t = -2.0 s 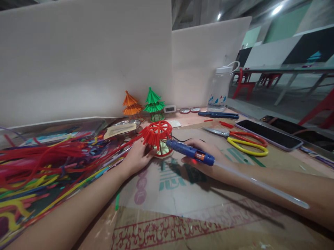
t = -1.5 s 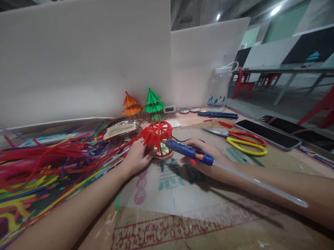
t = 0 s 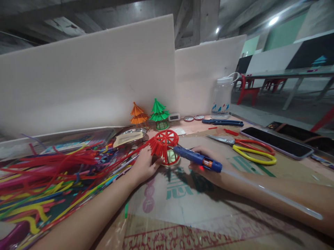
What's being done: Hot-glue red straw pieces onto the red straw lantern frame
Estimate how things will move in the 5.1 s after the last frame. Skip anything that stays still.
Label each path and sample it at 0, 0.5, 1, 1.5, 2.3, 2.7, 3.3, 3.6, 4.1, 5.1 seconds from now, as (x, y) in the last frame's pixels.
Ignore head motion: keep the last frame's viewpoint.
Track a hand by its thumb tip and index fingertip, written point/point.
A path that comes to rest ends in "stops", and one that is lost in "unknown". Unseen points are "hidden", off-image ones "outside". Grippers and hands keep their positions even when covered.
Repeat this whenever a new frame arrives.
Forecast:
blue hot glue gun: (198, 159) (200, 158) (187, 122) stops
short red straw piece: hidden hidden hidden (145, 151) (169, 168) (172, 166) (172, 156) (178, 149) (174, 155) (173, 161)
left hand: (164, 158)/(163, 152) (164, 156)/(162, 153) (164, 160)/(162, 157) (146, 157)/(142, 156) (165, 176)/(165, 174) (157, 182)/(154, 182) (166, 157)/(164, 144) (167, 157)/(165, 148) (165, 158)/(162, 152) (167, 159)/(164, 152)
right hand: (189, 165)/(187, 158) (191, 163)/(192, 156) (183, 127)/(187, 125) (186, 128)/(190, 126) (172, 169)/(173, 172) (176, 169)/(175, 171) (176, 161)/(176, 165) (180, 155)/(180, 160) (177, 160)/(178, 165) (173, 163)/(176, 172)

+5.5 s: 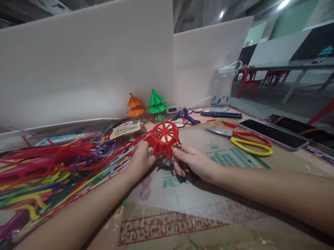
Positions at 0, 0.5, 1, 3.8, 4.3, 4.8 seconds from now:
red straw lantern frame: (164, 138) (165, 138) (165, 138) (159, 133) stops
blue hot glue gun: (184, 115) (184, 115) (184, 115) (199, 141) stops
short red straw piece: (170, 153) (170, 153) (170, 154) (166, 145) stops
left hand: (161, 150)/(160, 144) (161, 150)/(160, 143) (161, 151)/(160, 144) (156, 144)/(155, 135) stops
right hand: (167, 149)/(173, 160) (166, 152)/(172, 157) (166, 153)/(171, 156) (188, 149)/(195, 148) (189, 149)/(194, 144) (189, 148)/(193, 146)

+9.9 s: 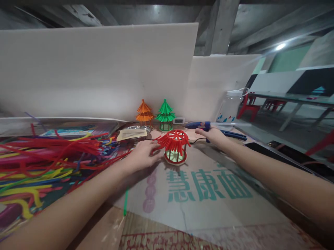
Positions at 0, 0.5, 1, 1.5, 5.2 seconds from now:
blue hot glue gun: (199, 126) (190, 128) (191, 127) (196, 129) (196, 129)
short red straw piece: hidden (153, 148) (144, 132) (181, 175) (190, 156)
left hand: (160, 155)/(160, 149) (154, 152)/(151, 153) (145, 134)/(143, 138) (180, 177)/(178, 182) unknown
right hand: (195, 129)/(197, 133) (188, 135)/(192, 132) (197, 134)/(196, 133) (193, 180)/(184, 178) (185, 164)/(191, 167)

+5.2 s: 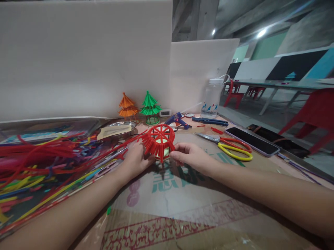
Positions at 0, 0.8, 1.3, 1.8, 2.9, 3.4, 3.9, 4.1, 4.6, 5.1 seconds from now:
right hand: (166, 155)/(173, 157) (167, 150)/(175, 156) (170, 158)/(176, 151) (173, 154)/(177, 151) (173, 154)/(168, 152) (173, 155)/(168, 151) (172, 156)/(168, 153) (170, 158)/(167, 154) (174, 147)/(180, 149) (170, 146)/(170, 149)

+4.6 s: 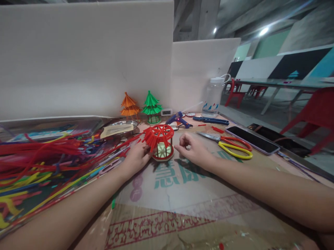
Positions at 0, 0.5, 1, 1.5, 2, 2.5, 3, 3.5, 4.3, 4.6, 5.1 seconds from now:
right hand: (175, 145)/(181, 147) (172, 144)/(171, 147) (182, 130)/(183, 140) (171, 146)/(171, 154) (174, 143)/(179, 149) (176, 138)/(179, 144) (171, 151)/(174, 156) (177, 138)/(178, 145) (180, 142)/(183, 149) (178, 138)/(179, 145) (168, 156)/(169, 158)

